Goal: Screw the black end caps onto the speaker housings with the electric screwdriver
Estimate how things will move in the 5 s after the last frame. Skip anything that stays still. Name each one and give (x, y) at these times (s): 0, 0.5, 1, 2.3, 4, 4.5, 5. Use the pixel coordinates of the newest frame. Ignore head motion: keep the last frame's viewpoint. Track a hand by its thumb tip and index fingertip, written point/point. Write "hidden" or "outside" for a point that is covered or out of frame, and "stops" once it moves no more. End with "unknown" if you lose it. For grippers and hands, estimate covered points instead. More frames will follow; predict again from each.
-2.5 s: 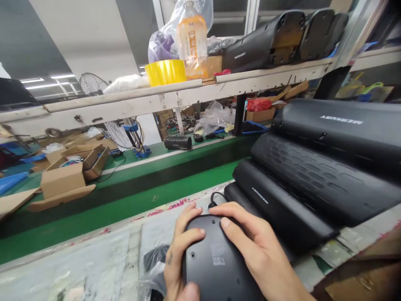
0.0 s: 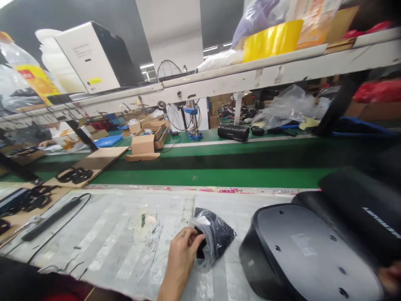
left hand: (201, 232)/(198, 238) (222, 257)/(219, 256) (311, 235)/(315, 241) (278, 217)/(278, 220) unknown

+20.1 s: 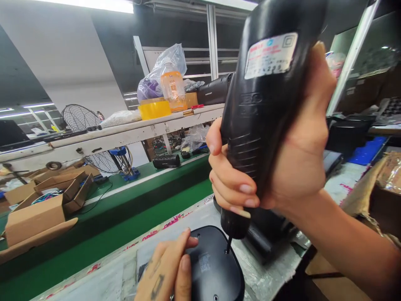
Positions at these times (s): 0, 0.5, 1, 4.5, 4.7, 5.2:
black electric screwdriver: (266, 113) (238, 127) (236, 149) hidden (213, 126) hidden
right hand: (331, 50)/(229, 155) (241, 92)/(187, 174) (282, 81)/(205, 174) unknown

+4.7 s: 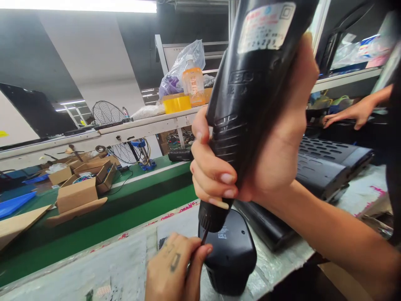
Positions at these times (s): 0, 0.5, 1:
black electric screwdriver: (247, 105) (257, 107) (272, 114)
left hand: (202, 247)/(203, 250) (213, 252)/(214, 249) (176, 263)/(176, 268)
right hand: (286, 39)/(215, 139) (310, 35)/(223, 143) (289, 59)/(227, 160)

